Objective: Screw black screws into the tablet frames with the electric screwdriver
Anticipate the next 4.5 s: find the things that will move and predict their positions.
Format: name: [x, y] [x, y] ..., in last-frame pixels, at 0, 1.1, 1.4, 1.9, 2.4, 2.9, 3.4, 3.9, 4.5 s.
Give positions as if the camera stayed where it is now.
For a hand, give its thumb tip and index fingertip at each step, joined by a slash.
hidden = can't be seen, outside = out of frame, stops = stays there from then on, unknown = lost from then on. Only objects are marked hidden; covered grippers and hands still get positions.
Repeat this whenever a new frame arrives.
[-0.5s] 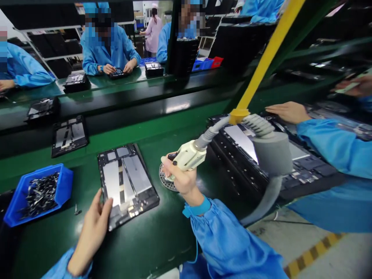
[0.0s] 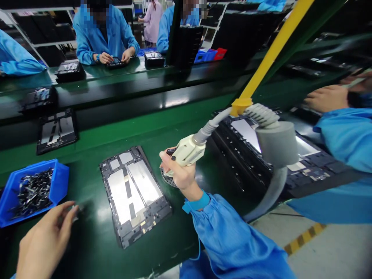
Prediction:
cream electric screwdriver: [186, 153] [204, 169] [158, 222] [144, 233] [208, 252] [185, 142] [179, 143] [180, 143] [152, 146]
small black and silver bracket: [77, 208] [94, 209] [97, 202] [149, 189] [151, 199] [107, 161] [106, 160] [106, 161] [111, 164]
left hand: [77, 209]/[76, 208] [90, 208]/[95, 206] [92, 207]/[102, 202] [140, 191]/[149, 191] [145, 197]/[153, 203] [104, 160]/[104, 159] [103, 160]/[101, 161] [103, 160]/[102, 162] [107, 162]/[108, 165]
right hand: [159, 151]/[168, 162] [164, 170]/[168, 170] [137, 235]/[133, 223] [124, 242]/[131, 234] [154, 254]/[149, 241] [156, 144]/[164, 149] [152, 144]/[162, 155] [151, 144]/[164, 154] [125, 147]/[132, 150]

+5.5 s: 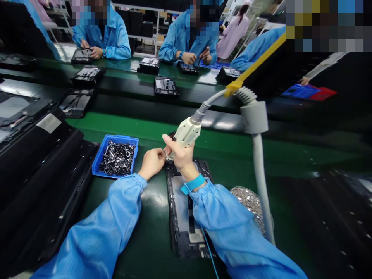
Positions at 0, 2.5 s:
cream electric screwdriver: [185, 136] outside
left hand: [162, 158]/[165, 161] outside

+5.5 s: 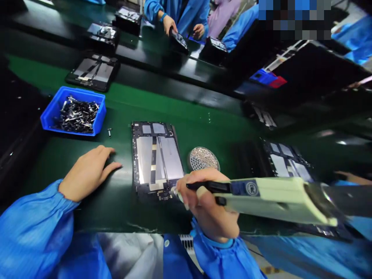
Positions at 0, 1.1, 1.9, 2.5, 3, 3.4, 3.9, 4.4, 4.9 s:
cream electric screwdriver: [262, 197] [227, 198] [265, 157] [258, 158] [256, 156] [258, 153] [261, 153] [272, 152] [280, 154]
left hand: [122, 164]/[115, 158] [170, 174]/[170, 176] [134, 129]/[125, 126] [134, 118]/[127, 120] [131, 117]/[126, 119] [136, 123]/[126, 122] [192, 171]/[188, 176] [195, 170]/[191, 176] [202, 168]/[196, 172]
right hand: [203, 194]/[188, 184] [180, 195]/[179, 187] [231, 144]/[233, 159] [218, 148]/[221, 153] [221, 147]/[218, 153] [229, 141]/[222, 158] [234, 141]/[229, 153] [248, 139]/[244, 155] [253, 138]/[245, 153]

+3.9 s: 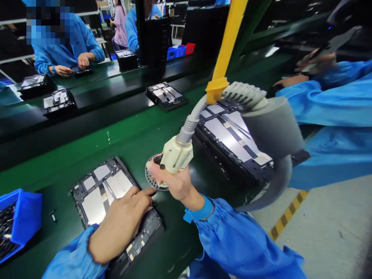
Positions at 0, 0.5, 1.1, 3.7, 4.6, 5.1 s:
cream electric screwdriver: [176, 155] [182, 149] [187, 148] [87, 171] [38, 170] [30, 152]
black tablet frame with silver panels: [113, 209] [113, 209] [113, 209] [113, 209] [113, 209] [111, 231]
left hand: [148, 203]/[149, 209] [156, 194]/[157, 202] [159, 189]/[160, 194] [84, 185]/[86, 187] [83, 187]/[90, 185] [81, 197]/[85, 200]
right hand: [145, 165]/[155, 171] [152, 157]/[165, 167] [154, 153]/[165, 164] [58, 190]/[85, 190] [11, 189]/[42, 191] outside/[12, 165]

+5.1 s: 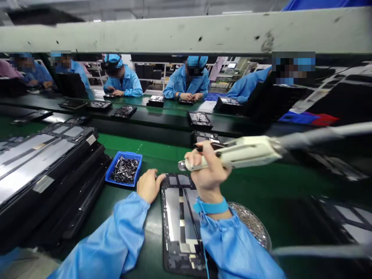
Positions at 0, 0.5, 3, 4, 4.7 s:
cream electric screwdriver: [241, 153] outside [327, 262] outside [371, 251]
black tablet frame with silver panels: [185, 223] [183, 186] outside stops
left hand: [163, 179]/[160, 183] [159, 174]/[153, 169] [143, 185]/[143, 180] [197, 209]/[203, 211] [194, 197]/[187, 196]
right hand: [201, 142]/[197, 146] outside/[368, 171] [275, 235]/[264, 231] outside/[221, 278] [305, 223]/[295, 228]

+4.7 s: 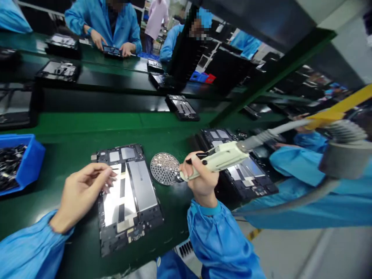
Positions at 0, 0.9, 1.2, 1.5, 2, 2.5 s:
cream electric screwdriver: [220, 158] [208, 155] [206, 154] [206, 158] [141, 127] [108, 119]
left hand: [115, 171]/[111, 173] [90, 157]/[85, 153] [89, 152]/[86, 151] [95, 151]/[95, 153] [103, 154]/[104, 155] [104, 153]/[109, 155]
right hand: [193, 156]/[189, 161] [180, 154]/[183, 160] [177, 154]/[181, 159] [189, 149]/[185, 153] [104, 134]/[117, 143] [80, 123]/[91, 135]

